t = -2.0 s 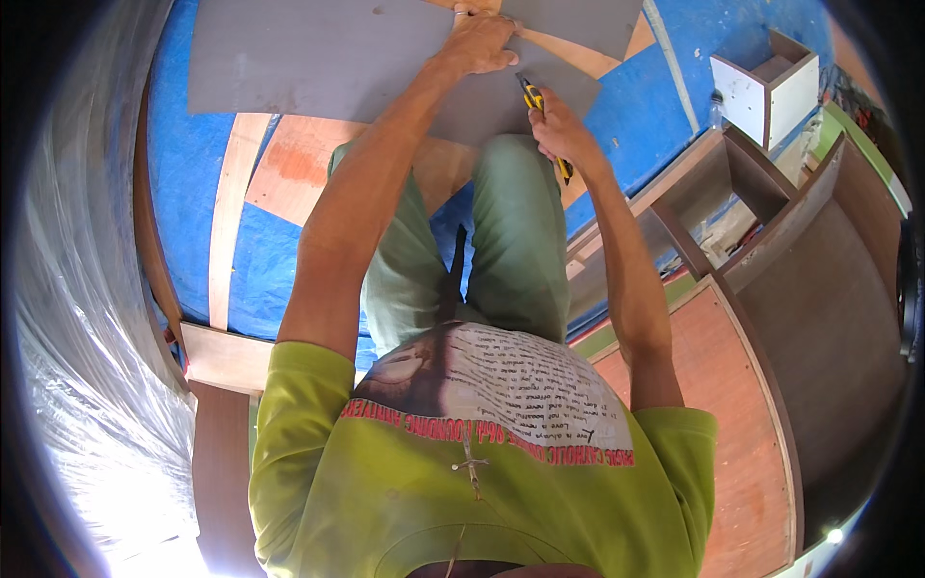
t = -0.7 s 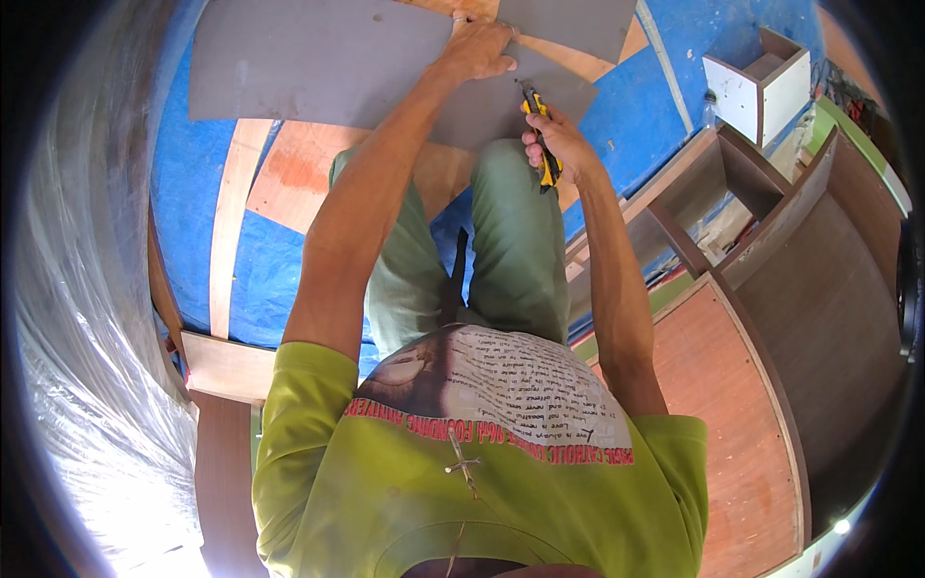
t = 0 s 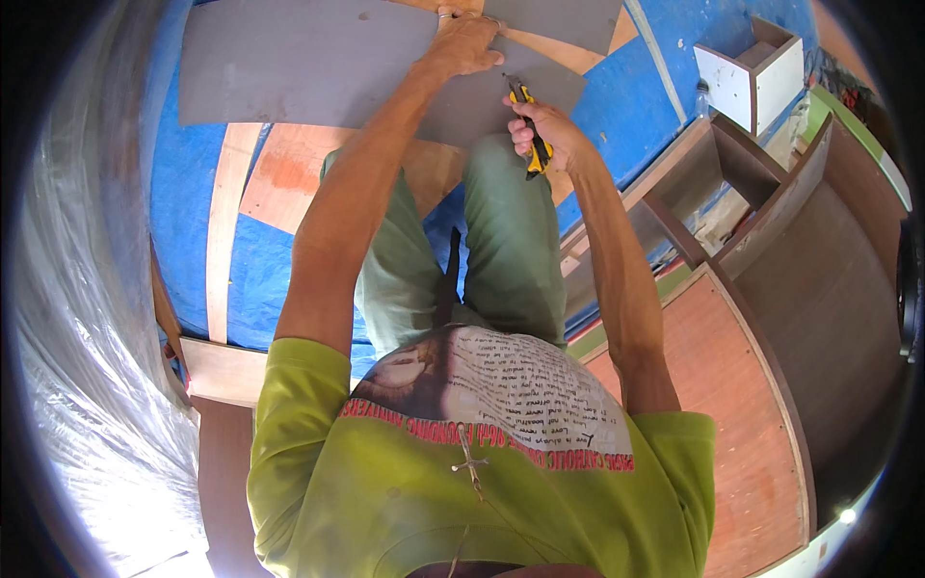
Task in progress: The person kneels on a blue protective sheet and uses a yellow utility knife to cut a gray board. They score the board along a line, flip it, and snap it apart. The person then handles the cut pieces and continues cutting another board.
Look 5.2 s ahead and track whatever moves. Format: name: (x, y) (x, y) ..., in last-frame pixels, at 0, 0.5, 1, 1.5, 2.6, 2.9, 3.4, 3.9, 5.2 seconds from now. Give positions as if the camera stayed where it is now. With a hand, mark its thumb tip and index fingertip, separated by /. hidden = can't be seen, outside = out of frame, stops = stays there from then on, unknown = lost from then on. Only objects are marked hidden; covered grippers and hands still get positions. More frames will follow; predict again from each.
yellow and black utility knife: (529, 126) (533, 127) (530, 124) (528, 123) (528, 110) (530, 109) (557, 130) (586, 113) (553, 200)
long gray laminate board with brown woodgrain face: (361, 66) (357, 66) (357, 67) (359, 68) (356, 67) (356, 65) (366, 69) (379, 72) (452, 186)
left hand: (498, 59)/(500, 32) (498, 61)/(499, 33) (500, 60)/(502, 32) (500, 59)/(501, 32) (500, 60)/(502, 31) (499, 58)/(501, 30) (496, 61)/(498, 35) (490, 65)/(494, 57) (503, 238)/(516, 232)
right hand: (513, 108)/(506, 104) (519, 112)/(513, 109) (516, 112)/(514, 115) (509, 104)/(505, 108) (523, 114)/(530, 102) (525, 112)/(529, 96) (544, 119)/(542, 119) (571, 119)/(576, 111) (541, 214)/(547, 196)

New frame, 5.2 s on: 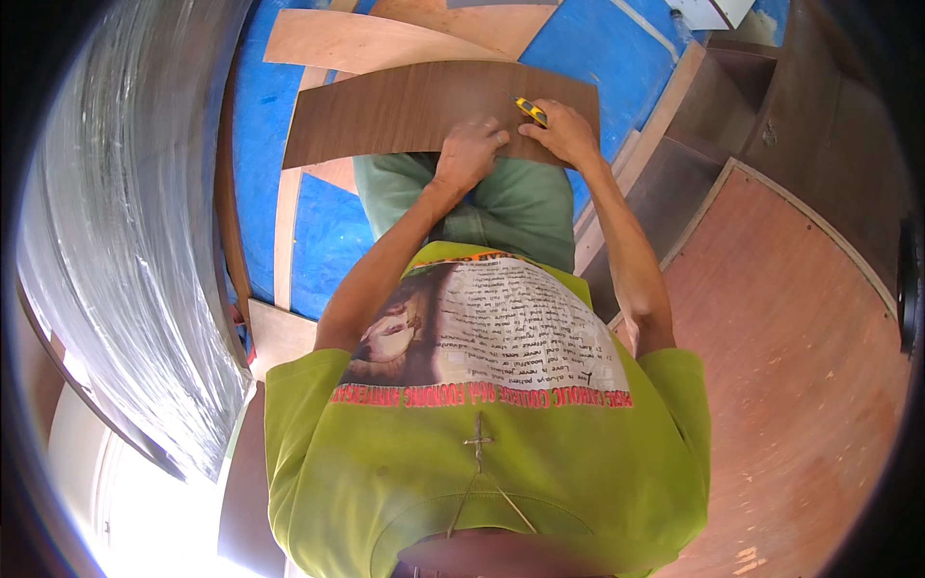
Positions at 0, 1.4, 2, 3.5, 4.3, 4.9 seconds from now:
yellow and black utility knife: (536, 114) (528, 110) (622, 59) (355, 381) (306, 173) (311, 163)
long gray laminate board with brown woodgrain face: (438, 108) (434, 111) (452, 24) (212, 213) (241, 287) (248, 268)
left hand: (492, 148)/(503, 141) (486, 152)/(500, 138) (440, 9)/outside (123, 154)/(154, 107) (141, 154)/(233, 161) (167, 135)/(234, 127)
right hand: (525, 126)/(533, 115) (523, 121)/(526, 113) (599, 37)/(600, 33) (341, 403)/(322, 376) (245, 239)/(234, 145) (263, 226)/(252, 145)

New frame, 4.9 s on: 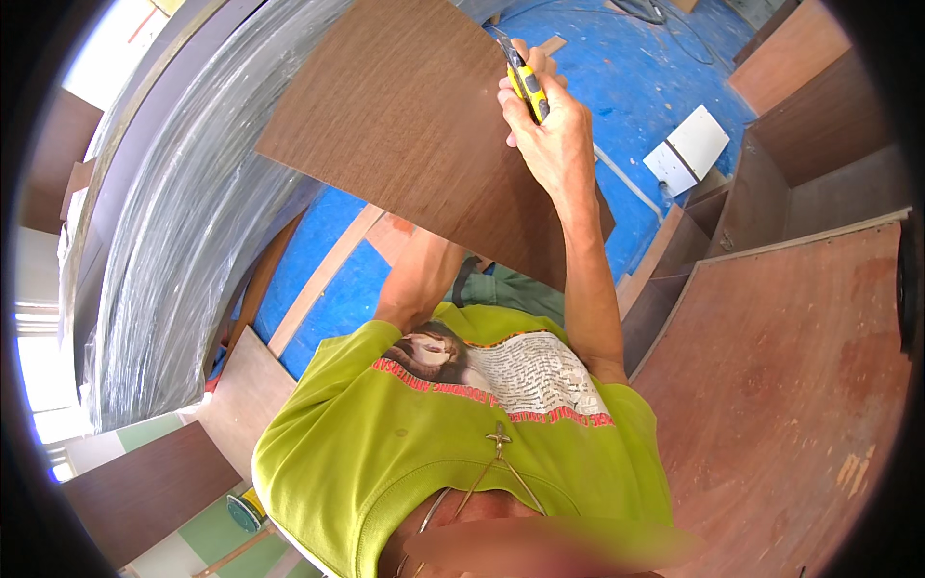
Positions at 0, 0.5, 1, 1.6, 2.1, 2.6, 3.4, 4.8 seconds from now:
yellow and black utility knife: (528, 85) (520, 101) (541, 127) (566, 117) (572, 104) (587, 83) (534, 86) (633, 157)
long gray laminate board with brown woodgrain face: (434, 133) (421, 133) (422, 139) (431, 138) (448, 135) (448, 137) (437, 134) (524, 69)
left hand: (487, 56)/(513, 68) (492, 46)/(506, 69) (501, 36)/(505, 72) (507, 47)/(520, 71) (508, 51)/(525, 72) (510, 50)/(520, 77) (500, 59)/(525, 61) (525, 1)/outside
right hand: (501, 92)/(508, 77) (500, 106)/(515, 87) (524, 140)/(539, 110) (543, 133)/(549, 96) (555, 121)/(550, 78) (570, 102)/(555, 63) (515, 88)/(524, 66) (647, 135)/(642, 134)

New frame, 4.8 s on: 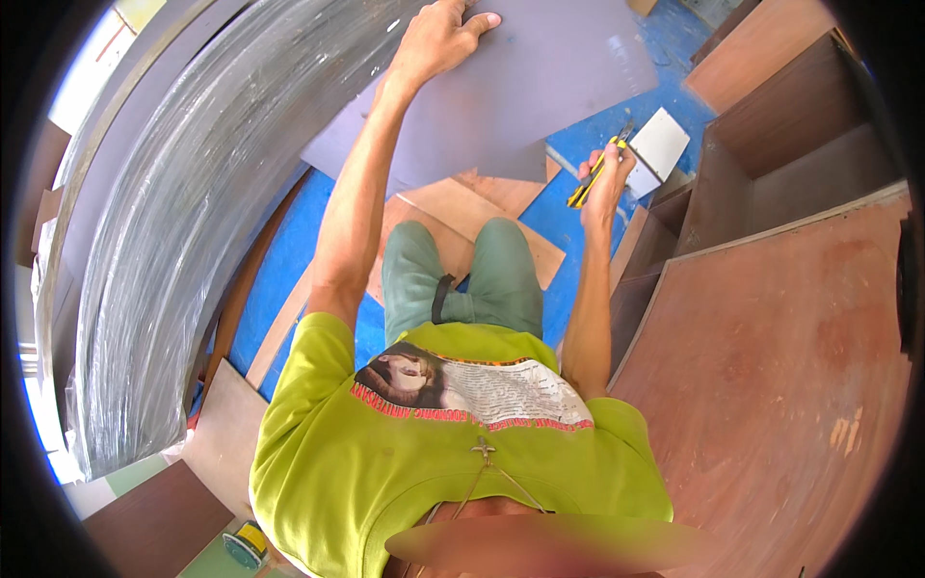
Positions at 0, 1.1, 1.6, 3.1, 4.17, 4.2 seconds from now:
yellow and black utility knife: (600, 168) (480, 211) (483, 204) stops
long gray laminate board with brown woodgrain face: (491, 87) (415, 213) (413, 210) (407, 216) stops
left hand: (492, 18)/outside (465, 186)/(464, 183) (468, 183)/(464, 183) (470, 181)/(474, 175) stops
right hand: (613, 145)/(608, 144) (478, 211)/(485, 210) (479, 205)/(487, 204) (478, 204)/(485, 201) stops

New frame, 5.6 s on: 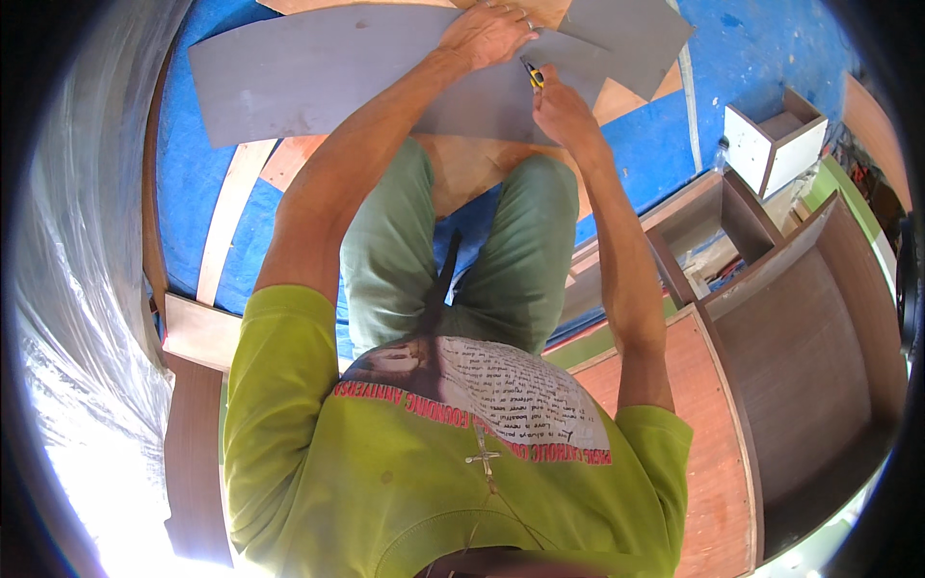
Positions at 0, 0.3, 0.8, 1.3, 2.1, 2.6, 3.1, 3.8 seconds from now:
yellow and black utility knife: (538, 82) (538, 80) (550, 103) (545, 115) (542, 112) (547, 114) (552, 110) (536, 98)
right hand: (535, 92)/(542, 79) (534, 89)/(541, 76) (544, 98)/(552, 86) (535, 99)/(536, 93) (528, 96)/(532, 91) (530, 88)/(527, 93) (543, 94)/(550, 88) (530, 98)/(538, 82)

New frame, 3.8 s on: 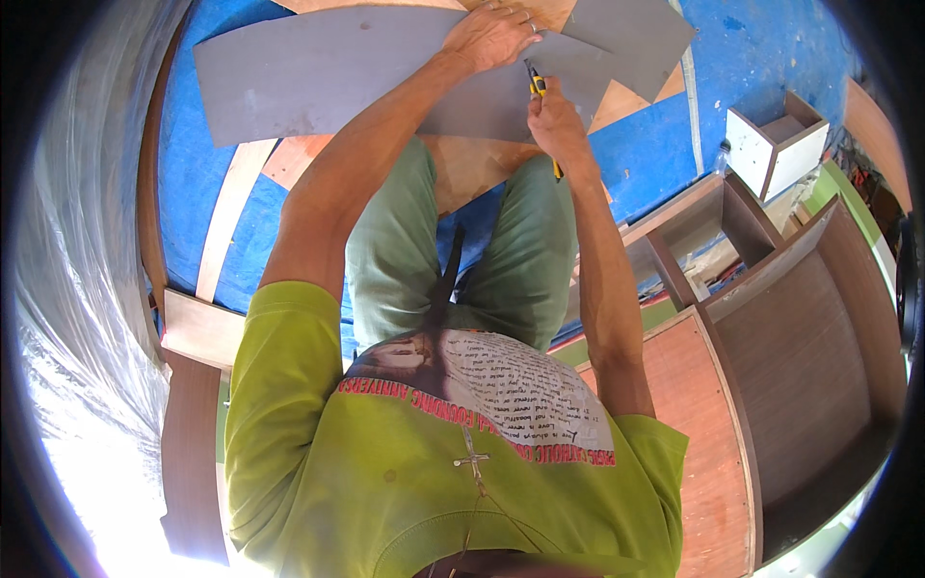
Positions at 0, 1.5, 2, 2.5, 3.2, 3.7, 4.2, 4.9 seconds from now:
yellow and black utility knife: (541, 98) (535, 77) (551, 91) (540, 122) (554, 119) (536, 123) (523, 119) (523, 116)
right hand: (535, 98)/(543, 83) (533, 95)/(541, 81) (545, 103)/(553, 88) (530, 93)/(524, 95) (536, 96)/(537, 97) (529, 96)/(522, 96) (520, 89)/(513, 89) (518, 84)/(511, 85)

